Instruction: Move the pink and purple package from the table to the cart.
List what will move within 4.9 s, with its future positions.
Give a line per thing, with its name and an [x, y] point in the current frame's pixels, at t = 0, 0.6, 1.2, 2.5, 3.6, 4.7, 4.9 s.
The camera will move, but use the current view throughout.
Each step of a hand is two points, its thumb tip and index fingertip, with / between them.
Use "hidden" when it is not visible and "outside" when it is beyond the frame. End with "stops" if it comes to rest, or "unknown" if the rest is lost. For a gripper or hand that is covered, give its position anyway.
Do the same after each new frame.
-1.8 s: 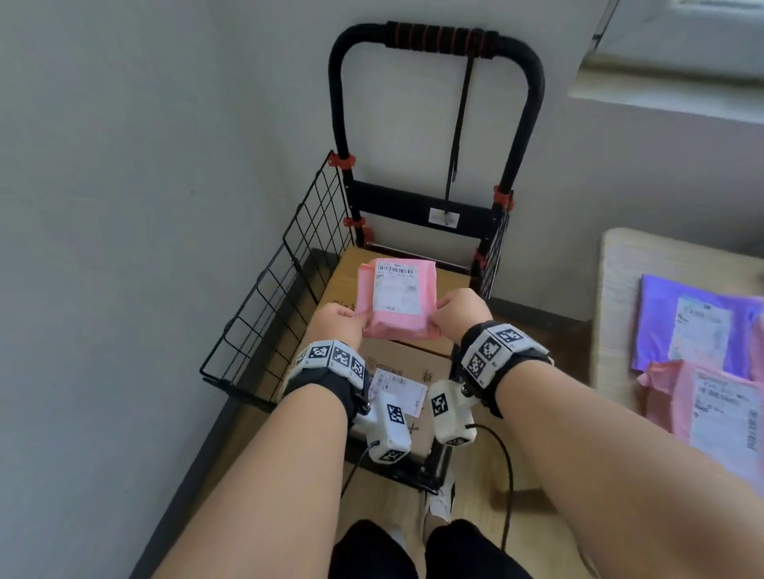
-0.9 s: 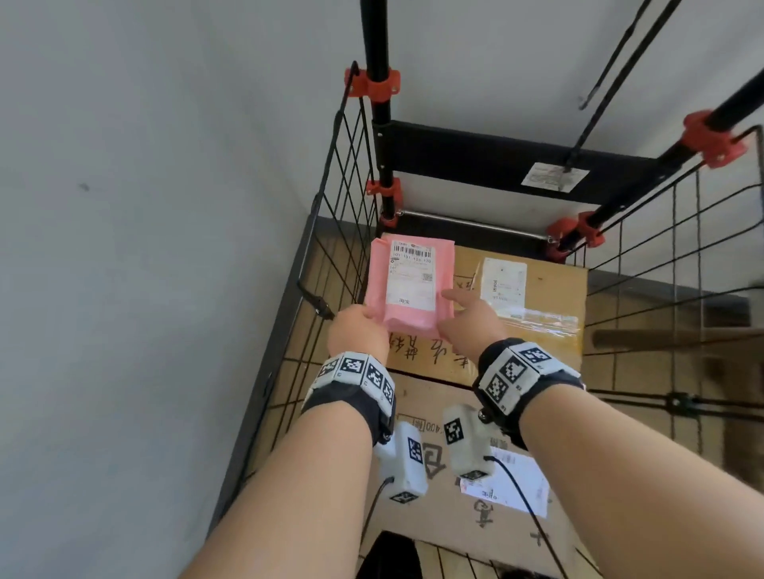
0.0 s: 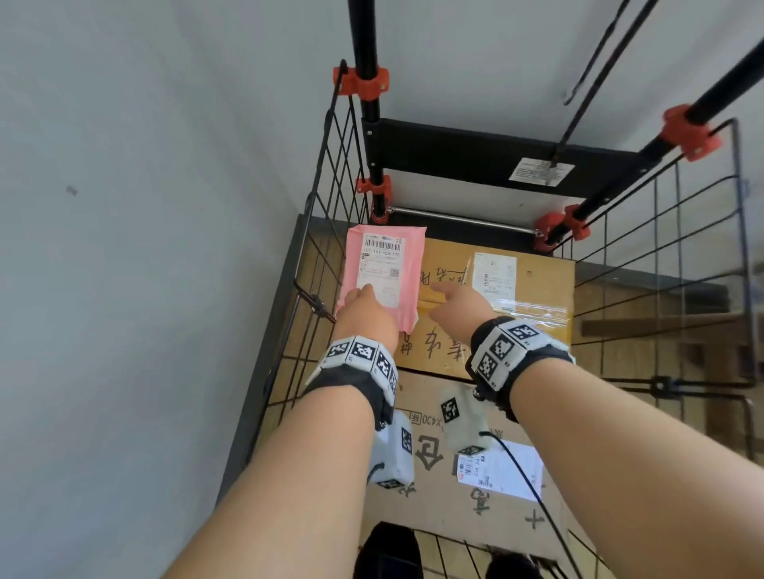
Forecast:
pink package with red handwriting: outside outside outside outside [491, 289] [448, 277] [451, 275]
left hand: [374, 314]/[367, 287] [601, 398]/[579, 333] outside outside [462, 311]/[468, 310] [405, 302]/[403, 279] [418, 291]/[419, 272]
right hand: [439, 311]/[431, 280] [688, 360]/[653, 316] outside outside [550, 329]/[540, 322] [484, 294]/[484, 277] [502, 294]/[507, 273]

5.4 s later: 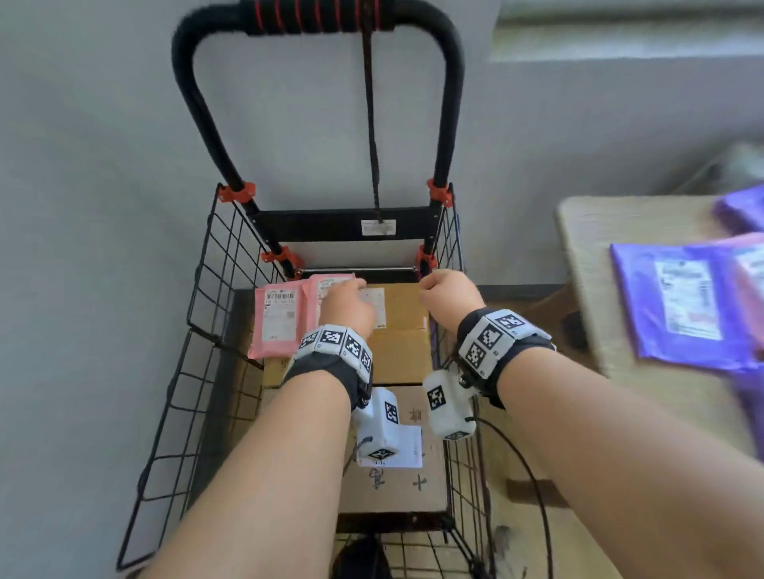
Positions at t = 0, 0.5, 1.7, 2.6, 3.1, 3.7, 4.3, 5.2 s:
small purple package: [752, 406] [752, 406] [710, 371] [408, 310] [391, 310] [381, 316] [374, 323] [364, 307]
left hand: [359, 301]/[365, 277] [610, 365]/[609, 327] [749, 449]/[724, 405] [398, 365]/[405, 353] [364, 330]/[370, 320] [339, 315]/[335, 301] [341, 336]/[325, 307] [406, 266]/[397, 247]
right hand: [426, 287]/[418, 285] [691, 361]/[671, 348] outside [452, 329]/[434, 319] [407, 324]/[401, 315] [404, 319]/[396, 318] [389, 333]/[388, 332] [465, 278]/[447, 275]

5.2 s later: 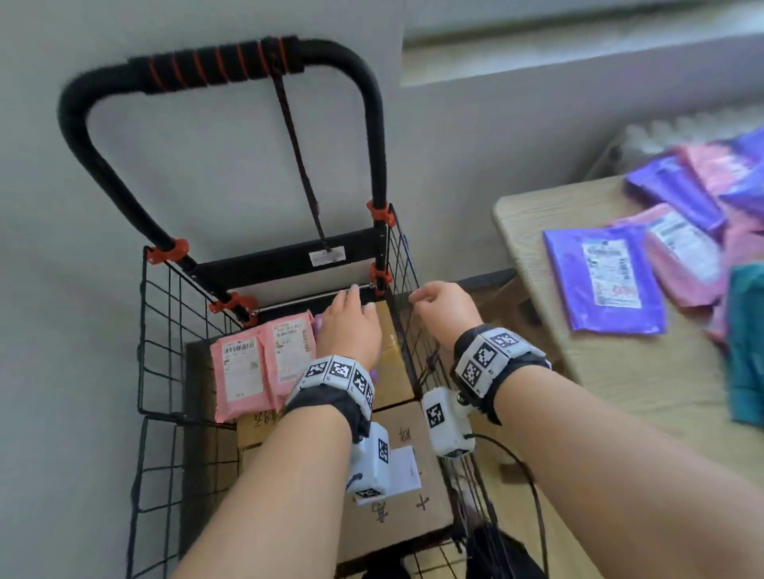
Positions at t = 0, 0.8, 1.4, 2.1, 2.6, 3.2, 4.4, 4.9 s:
purple package with red handwriting: [604, 278] [590, 279] [566, 288] [375, 278] [360, 310] [383, 332] [394, 337] [393, 337]
left hand: [365, 301]/[352, 282] [590, 314]/[564, 295] [570, 313]/[573, 312] [365, 332]/[354, 306] [328, 356]/[329, 329] [360, 377]/[351, 340] [338, 376]/[341, 349] [349, 374]/[343, 343]
right hand: [425, 301]/[407, 300] [663, 309]/[655, 285] [649, 309]/[628, 301] [438, 285]/[425, 271] [382, 323]/[374, 305] [386, 357]/[394, 349] [382, 373]/[371, 336] [381, 373]/[376, 339]

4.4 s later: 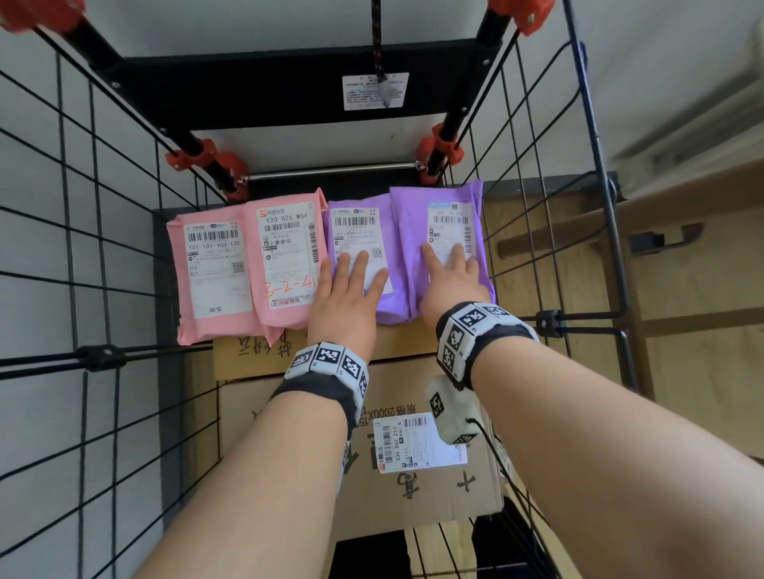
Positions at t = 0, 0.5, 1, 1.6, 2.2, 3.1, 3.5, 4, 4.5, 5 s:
teal package with yellow-marked label: outside outside outside outside outside outside outside [730, 364] [315, 406] [273, 412]
left hand: [374, 301]/[382, 259] [394, 302]/[388, 252] [382, 316]/[389, 237] outside outside outside outside outside/[676, 460] [292, 489]/[266, 471] [238, 457]/[238, 472]
right hand: [439, 305]/[427, 245] [440, 306]/[437, 251] [475, 297]/[465, 247] outside outside outside outside outside [369, 463]/[368, 444] [320, 453]/[312, 439]

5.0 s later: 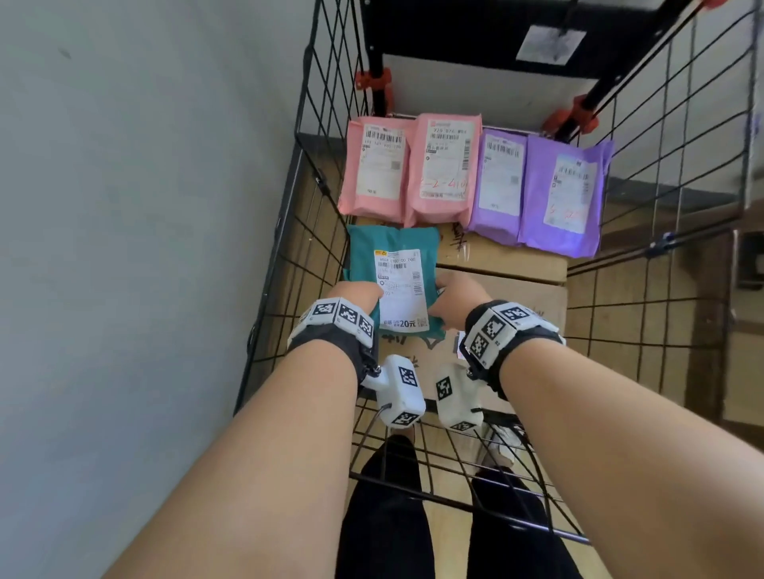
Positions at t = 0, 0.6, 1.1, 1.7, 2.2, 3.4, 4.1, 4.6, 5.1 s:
teal package with yellow-marked label: [395, 279] [380, 274] [371, 272] stops
square teal package: outside outside outside outside outside outside outside [629, 319] [505, 281]
left hand: [376, 291]/[372, 302] [348, 285]/[352, 290] [416, 273]/[419, 278] outside outside outside outside [575, 396]/[560, 390] [464, 321]/[448, 317]
right hand: [432, 310]/[424, 303] [412, 300]/[413, 282] [510, 292]/[495, 250] outside outside outside outside outside/[762, 369] [590, 309]/[572, 303]

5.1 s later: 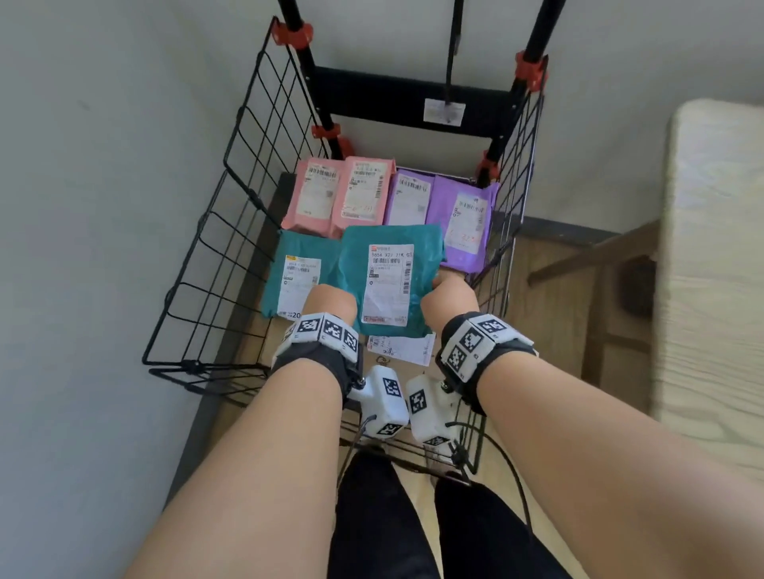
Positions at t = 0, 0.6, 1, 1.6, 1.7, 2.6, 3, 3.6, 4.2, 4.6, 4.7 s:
flat rectangular teal package: outside outside outside outside outside outside outside outside outside [529, 260] [482, 258]
left hand: [340, 302]/[337, 303] [327, 299]/[328, 304] [327, 292]/[330, 297] [367, 276]/[379, 272] [392, 277]/[401, 269] outside outside outside [752, 371]/[744, 338] [460, 311]/[466, 295] [418, 308]/[425, 294]
right hand: [433, 297]/[426, 294] [403, 303]/[399, 300] [410, 298]/[408, 296] [462, 257]/[456, 242] [486, 255]/[481, 234] outside outside outside outside [581, 301]/[586, 268] [528, 294]/[534, 269]

